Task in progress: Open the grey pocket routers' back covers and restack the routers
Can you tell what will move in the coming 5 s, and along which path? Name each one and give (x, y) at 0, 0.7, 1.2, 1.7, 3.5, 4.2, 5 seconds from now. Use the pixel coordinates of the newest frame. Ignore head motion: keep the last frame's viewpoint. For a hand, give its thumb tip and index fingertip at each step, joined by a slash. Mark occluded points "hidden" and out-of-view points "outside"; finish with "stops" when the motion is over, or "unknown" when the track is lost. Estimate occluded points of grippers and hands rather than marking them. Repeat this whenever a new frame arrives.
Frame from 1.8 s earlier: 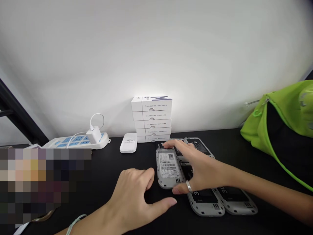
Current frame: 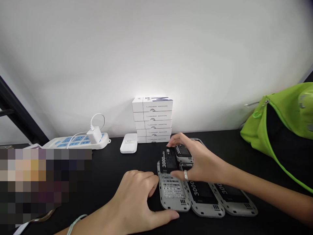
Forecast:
grey pocket router: (174, 187) (172, 184) (171, 183) (173, 187) (199, 148) stops
grey pocket router: (202, 192) (202, 192) (202, 192) (202, 192) (202, 192) (200, 190) (171, 193)
black 3000mAh battery: (170, 160) (172, 178) (171, 180) (174, 183) (197, 146) stops
black 3000mAh battery: (201, 190) (201, 190) (201, 190) (201, 190) (201, 190) (199, 186) (170, 185)
left hand: (175, 216)/(149, 199) (174, 212)/(150, 199) (171, 208)/(151, 198) (163, 179)/(152, 195) (167, 206)/(155, 213) (168, 205)/(155, 213) (175, 226)/(163, 162)
right hand: (173, 173)/(170, 145) (179, 196)/(170, 160) (179, 221)/(164, 173) (179, 220)/(163, 168) unknown

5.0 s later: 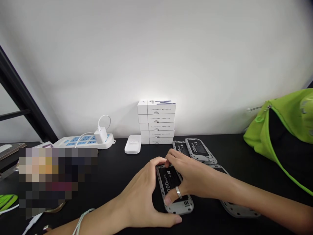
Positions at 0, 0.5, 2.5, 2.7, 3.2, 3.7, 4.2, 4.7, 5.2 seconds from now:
grey pocket router: (200, 149) (200, 149) (179, 197) (178, 199) (157, 168) (151, 154) (150, 153) stops
grey pocket router: (174, 189) (169, 180) (150, 163) stops
grey pocket router: (181, 148) (181, 148) (181, 148) (181, 148) (181, 148) (181, 148) (185, 152) (192, 189) (185, 203)
black 3000mAh battery: (199, 148) hidden (177, 192) (177, 193) (173, 150) (168, 155) (166, 149) stops
black 3000mAh battery: (173, 183) (170, 169) (167, 151) (167, 151) (167, 151) hidden hidden hidden hidden
black 3000mAh battery: (181, 148) (181, 148) (181, 148) (181, 148) (183, 149) (183, 150) (184, 150) (192, 186) (184, 197)
left hand: (178, 222)/(166, 161) (170, 201)/(158, 155) outside/(170, 162) (183, 234)/(168, 159) (165, 183)/(152, 150) (152, 163)/(152, 152) (151, 161)/(151, 149) (187, 225)/(175, 170) outside/(172, 175)
right hand: (165, 201)/(169, 174) (173, 166)/(169, 156) unknown

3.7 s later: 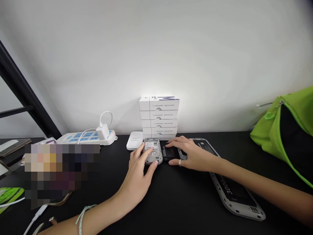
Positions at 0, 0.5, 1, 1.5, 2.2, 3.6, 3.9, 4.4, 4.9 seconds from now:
grey pocket router: (153, 151) (152, 150) (152, 158) stops
grey pocket router: (183, 154) (188, 150) (196, 189) (188, 204) (153, 148) (152, 155) stops
grey pocket router: (206, 148) (206, 148) (206, 148) (206, 148) hidden (184, 188) (182, 195) (164, 164) (154, 143)
black 3000mAh battery: (171, 153) (169, 146) (169, 146) (169, 146) hidden hidden hidden hidden hidden
black 3000mAh battery: (187, 147) (187, 148) (195, 184) (187, 196) (171, 147) (168, 145) (168, 145) hidden hidden
black 3000mAh battery: (205, 148) (205, 148) (205, 148) (205, 148) hidden (184, 184) (182, 191) (178, 148) (170, 143)
left hand: (154, 160)/(154, 149) (152, 158)/(153, 146) (189, 224)/(177, 168) outside/(174, 173) (154, 157)/(155, 147) (188, 234)/(176, 163) outside/(171, 156) (167, 181)/(155, 143) (151, 153)/(150, 139)
right hand: (169, 163)/(165, 148) (193, 168)/(180, 139) (214, 218)/(180, 166) (174, 194)/(181, 179) (173, 148)/(170, 144) (179, 220)/(176, 181) (170, 200)/(178, 176) (183, 155)/(187, 139) (170, 150)/(167, 142)

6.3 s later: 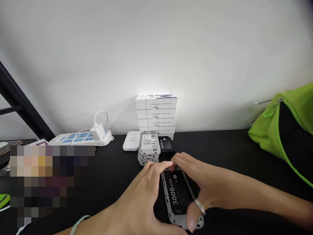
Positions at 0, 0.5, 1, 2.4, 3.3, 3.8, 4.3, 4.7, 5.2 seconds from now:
grey pocket router: (181, 196) (183, 201) (151, 149) (149, 140) (149, 140) (149, 140) (151, 141) (183, 179) (180, 185)
black 3000mAh battery: (179, 191) (182, 189) (168, 146) (167, 143) stops
left hand: outside/(170, 163) outside/(172, 164) (153, 158)/(141, 134) (167, 198)/(159, 205) (168, 199)/(159, 204) (168, 200)/(159, 205) (167, 198)/(158, 203) (181, 219)/(161, 206) (178, 218)/(157, 206)
right hand: (183, 225)/(177, 181) (192, 202)/(179, 170) (172, 146)/(172, 143) (178, 175)/(193, 185) (178, 175)/(193, 184) (175, 159)/(185, 163) (157, 140)/(161, 133) (188, 170)/(199, 171) (178, 171)/(183, 166)

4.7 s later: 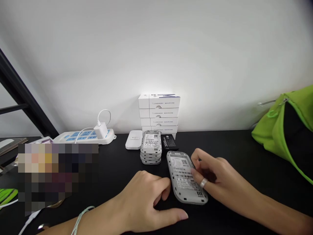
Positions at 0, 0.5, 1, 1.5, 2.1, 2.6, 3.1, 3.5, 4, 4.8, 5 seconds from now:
grey pocket router: (186, 178) (182, 183) (182, 182) (184, 186) (183, 184) (196, 156) (188, 147) stops
grey pocket router: (152, 142) (152, 142) (152, 142) (152, 142) (152, 142) (152, 142) (152, 142) (152, 142) (173, 153) (181, 183) (182, 183)
black 3000mAh battery: (169, 142) (169, 142) (171, 144) (182, 170) (183, 180) (196, 152) (188, 145) hidden hidden hidden hidden
left hand: (185, 216)/(164, 204) (181, 215)/(160, 203) (179, 213)/(160, 202) (179, 212)/(161, 202) (177, 212)/(161, 203) (184, 218)/(163, 203) (183, 218)/(162, 202) (184, 219)/(163, 203) (184, 214)/(160, 204) (180, 215)/(159, 204) (180, 215)/(160, 204)
right hand: (191, 169)/(202, 169) (181, 170)/(185, 165) (173, 145)/(177, 138) (185, 172)/(178, 155) (191, 219)/(172, 161) (204, 176)/(192, 141) (194, 161)/(188, 140) (164, 141)/(174, 137) (180, 156)/(191, 152) (174, 155)/(171, 143) (171, 156)/(167, 142)

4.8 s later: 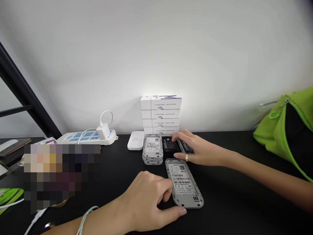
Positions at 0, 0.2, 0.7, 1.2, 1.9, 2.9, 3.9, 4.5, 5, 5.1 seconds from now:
grey pocket router: (153, 146) (153, 146) (153, 146) (153, 146) (153, 146) (153, 146) (175, 158) (183, 184) stops
grey pocket router: (184, 183) (185, 183) (185, 186) (184, 184) (193, 188) (210, 148) (215, 147) stops
black 3000mAh battery: (171, 145) (171, 145) (179, 161) (184, 179) (191, 183) (209, 146) (213, 145) (213, 145) hidden hidden
left hand: (183, 214)/(163, 203) (182, 215)/(163, 204) (182, 213)/(162, 203) (181, 212)/(164, 203) (185, 216)/(167, 204) (180, 209)/(165, 203) (180, 207)/(165, 203) (183, 215)/(165, 202) stops
right hand: (176, 155)/(173, 144) (173, 156)/(169, 143) (185, 174)/(177, 147) (193, 208)/(176, 173) (206, 223)/(178, 167) (215, 163)/(197, 139) (186, 162)/(189, 154) (189, 184)/(193, 180) (175, 159)/(173, 143) (173, 158)/(172, 143)

